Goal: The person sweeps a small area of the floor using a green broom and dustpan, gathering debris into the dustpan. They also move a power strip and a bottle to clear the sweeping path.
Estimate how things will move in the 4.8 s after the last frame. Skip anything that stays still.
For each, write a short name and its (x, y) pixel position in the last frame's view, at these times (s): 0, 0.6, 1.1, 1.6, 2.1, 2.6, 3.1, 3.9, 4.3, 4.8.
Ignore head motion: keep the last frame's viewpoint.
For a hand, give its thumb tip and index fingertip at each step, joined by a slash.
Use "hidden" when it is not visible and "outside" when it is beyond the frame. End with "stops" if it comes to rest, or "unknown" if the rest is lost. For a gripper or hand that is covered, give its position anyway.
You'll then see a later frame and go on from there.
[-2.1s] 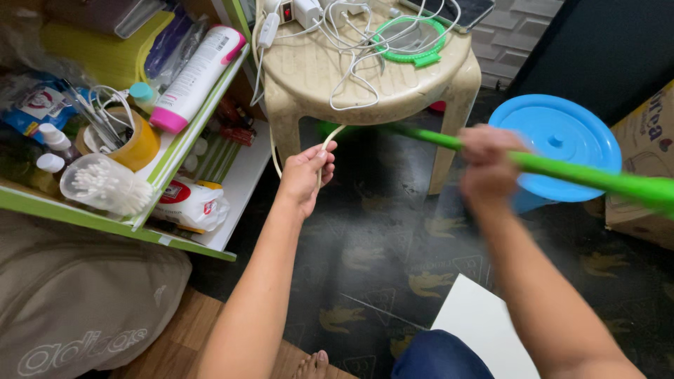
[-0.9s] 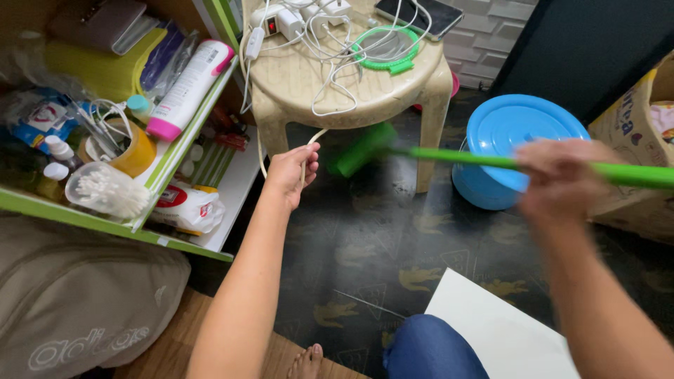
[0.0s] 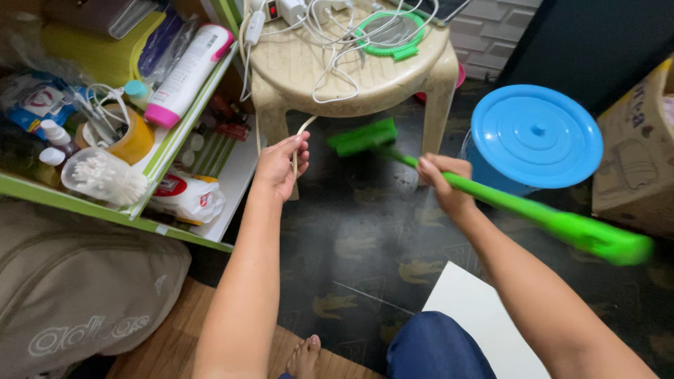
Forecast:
left hand: (299, 138)/(306, 136) (300, 145)/(304, 141) (299, 149)/(303, 144) (283, 148)/(285, 143) (276, 145)/(279, 141) (290, 152)/(293, 147) (320, 156)/(321, 151) (338, 168)/(340, 166) (384, 172)/(371, 158) (432, 123)/(422, 121)
right hand: (429, 153)/(433, 177) (470, 170)/(465, 191) (512, 160)/(509, 179) (413, 158)/(408, 172) (505, 151)/(509, 191) (498, 170)/(491, 195) (518, 196)/(520, 221) (659, 217)/(656, 250) (606, 244)/(605, 271) outside

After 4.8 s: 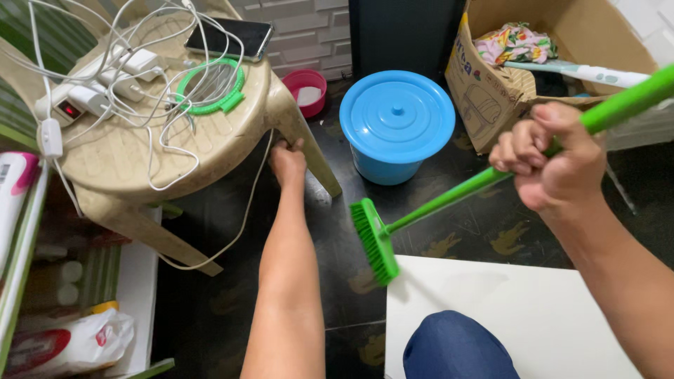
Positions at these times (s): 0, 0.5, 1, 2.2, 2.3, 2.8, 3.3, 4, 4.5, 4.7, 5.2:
left hand: (302, 139)/(293, 140) (294, 150)/(286, 154) (328, 176)/(317, 187) (385, 168)/(390, 187) (382, 167)/(391, 188) (391, 153)/(391, 161) (398, 136)/(395, 138) (416, 88)/(413, 104) (395, 151)/(376, 166) (383, 175)/(360, 187) (378, 181)/(352, 188)
right hand: (543, 110)/(552, 151) (445, 129)/(466, 165) (505, 194)/(511, 223) outside (666, 226)/(656, 248) outside (667, 132)/outside (671, 114)/(673, 147) (672, 45)/(665, 78) (651, 4)/(642, 43) (368, 92)/(369, 111)

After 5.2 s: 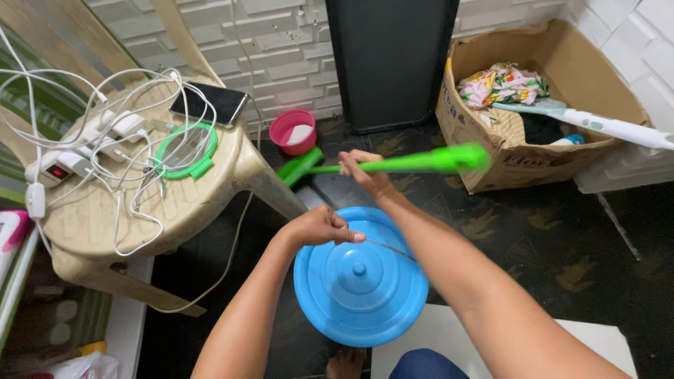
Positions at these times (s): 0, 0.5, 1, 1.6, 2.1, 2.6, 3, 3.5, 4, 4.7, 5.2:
left hand: (361, 239)/(336, 245) (365, 214)/(356, 219) (369, 210)/(360, 205) (374, 199)/(364, 204) (376, 200)/(365, 206) (378, 202)/(369, 211) (373, 204)/(366, 209) (376, 209)/(366, 210) (378, 210)/(367, 208) (376, 204)/(367, 211) (362, 201)/(358, 198)
right hand: (348, 148)/(350, 166) (466, 109)/(461, 135) (481, 131)/(477, 148) (530, 168)/(529, 189) (521, 182)/(503, 204) outside/(666, 197) (530, 170)/(522, 195) (424, 189)/(422, 201) (509, 135)/(503, 157) (474, 135)/(475, 158) (499, 105)/(501, 130)

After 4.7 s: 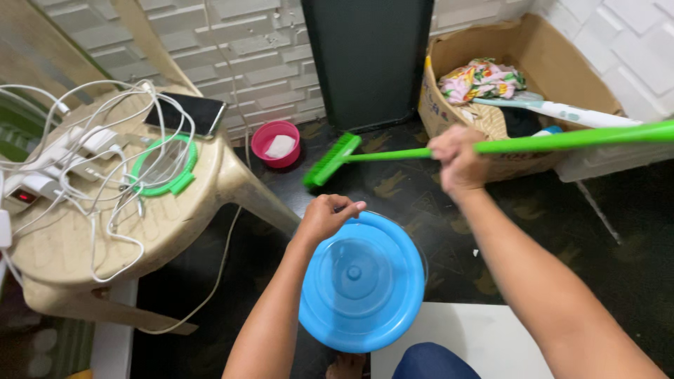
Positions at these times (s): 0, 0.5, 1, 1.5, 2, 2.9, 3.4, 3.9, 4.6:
left hand: (363, 206)/(354, 214) (348, 203)/(345, 201) (365, 200)/(342, 220) (357, 196)/(348, 199) (337, 182)/(326, 180) (309, 162)/(299, 154) (304, 137)/(305, 139) (284, 130)/(288, 129) (282, 142)/(287, 138)
right hand: (456, 131)/(458, 153) (479, 99)/(482, 125) (550, 123)/(542, 144) (539, 141)/(534, 171) (486, 102)/(482, 130) (469, 98)/(465, 131) (459, 97)/(464, 130) (350, 114)/(348, 129) (350, 141)/(346, 157)

